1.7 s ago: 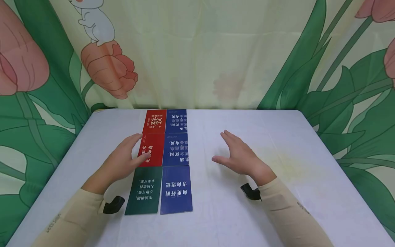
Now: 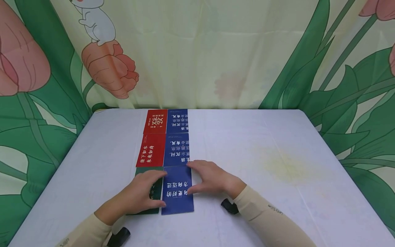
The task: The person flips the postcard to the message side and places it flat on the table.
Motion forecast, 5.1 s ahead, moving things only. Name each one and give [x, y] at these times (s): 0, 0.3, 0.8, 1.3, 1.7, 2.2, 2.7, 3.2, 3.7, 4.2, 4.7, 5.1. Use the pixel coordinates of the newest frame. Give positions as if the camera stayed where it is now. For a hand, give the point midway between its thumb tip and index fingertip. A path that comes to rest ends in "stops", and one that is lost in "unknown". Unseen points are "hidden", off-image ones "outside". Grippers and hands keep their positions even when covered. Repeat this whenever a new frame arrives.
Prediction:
blue postcard with two lines of white text and a white back: [178, 189] [177, 189] [177, 189] [177, 188] [177, 187] [177, 185] [177, 182] [177, 180] [176, 177] [175, 169] [173, 168] [172, 168]
left hand: [169, 191] [171, 198] [171, 203] [171, 201] [170, 200] [169, 198] [168, 194] [168, 191] [167, 188] [162, 182] [162, 183] [162, 179]
right hand: [188, 178] [188, 181] [187, 183] [187, 182] [190, 177] [188, 183] [190, 177] [190, 173] [191, 170] [192, 163] [193, 166] [189, 170]

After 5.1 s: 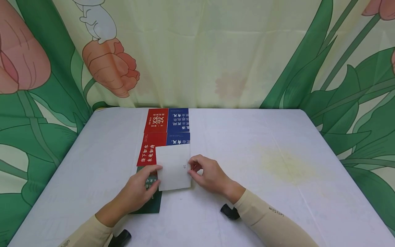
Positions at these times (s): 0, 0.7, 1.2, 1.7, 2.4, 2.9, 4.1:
blue postcard with two lines of white text and a white back: [173, 167] [173, 168] [175, 169] [176, 172] [175, 184] stops
left hand: [163, 179] [164, 176] [164, 177] [166, 180] [171, 187] [160, 184] [161, 193]
right hand: [190, 169] [190, 169] [190, 169] [190, 170] [189, 177] [190, 181] [190, 184]

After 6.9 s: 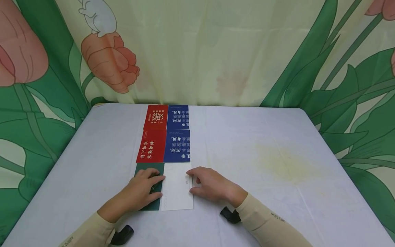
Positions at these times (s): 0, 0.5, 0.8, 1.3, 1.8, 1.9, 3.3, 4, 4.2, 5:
blue postcard with four lines of text and a white back: [178, 145] [178, 145] [178, 145] [178, 145] [178, 146] [178, 146] [178, 140] [178, 136] [177, 133] [179, 137]
left hand: [164, 189] [164, 190] [161, 179] [168, 157] [171, 156] [171, 156] [168, 147] [168, 138] [163, 128] [169, 134]
right hand: [191, 183] [191, 181] [193, 169] [189, 144] [192, 137] [192, 137] [190, 140] [189, 132] [192, 125] [191, 132]

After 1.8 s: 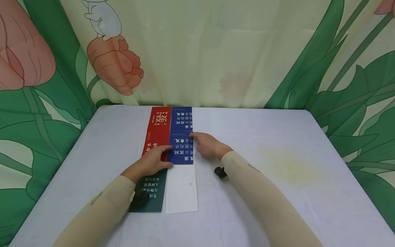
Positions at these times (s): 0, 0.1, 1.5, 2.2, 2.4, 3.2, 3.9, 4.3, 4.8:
blue postcard with four lines of text and a white back: [181, 148] [181, 148] [181, 142] [181, 138] [179, 135] [182, 139] [182, 143] stops
left hand: [174, 157] [174, 158] [171, 149] [171, 139] [166, 129] [172, 136] [173, 143] stops
right hand: [195, 139] [195, 139] [193, 142] [192, 134] [195, 127] [194, 133] [195, 138] [195, 140] [194, 141]

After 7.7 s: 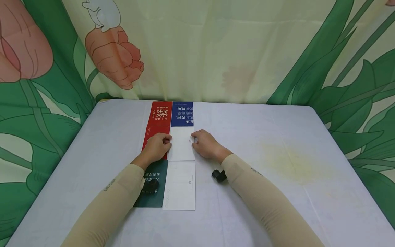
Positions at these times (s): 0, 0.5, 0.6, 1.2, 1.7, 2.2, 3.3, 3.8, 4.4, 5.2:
blue postcard with four lines of text and a white back: [183, 114] [183, 114] [183, 114] [183, 114] [182, 113] [182, 113] [182, 114] [182, 110] [182, 107] [182, 105]
left hand: [173, 142] [173, 140] [173, 139] [176, 122] [183, 120] [185, 120] [185, 120] [185, 116] [178, 105] [173, 102]
right hand: [194, 139] [194, 139] [194, 139] [197, 118] [192, 112] [190, 114] [195, 114] [194, 115] [195, 108] [195, 99]

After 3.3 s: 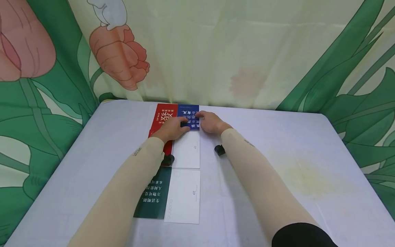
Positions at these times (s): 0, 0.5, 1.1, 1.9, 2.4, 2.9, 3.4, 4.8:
blue postcard with four lines of text and a white back: [188, 117] [189, 114] [188, 111] [188, 109] [188, 109] [189, 111] [189, 113] [189, 118]
left hand: [191, 124] [191, 120] [184, 109] [179, 105] [181, 107] [183, 112] [184, 116] [184, 118]
right hand: [201, 119] [200, 119] [202, 112] [203, 103] [201, 105] [201, 109] [201, 112] [202, 118]

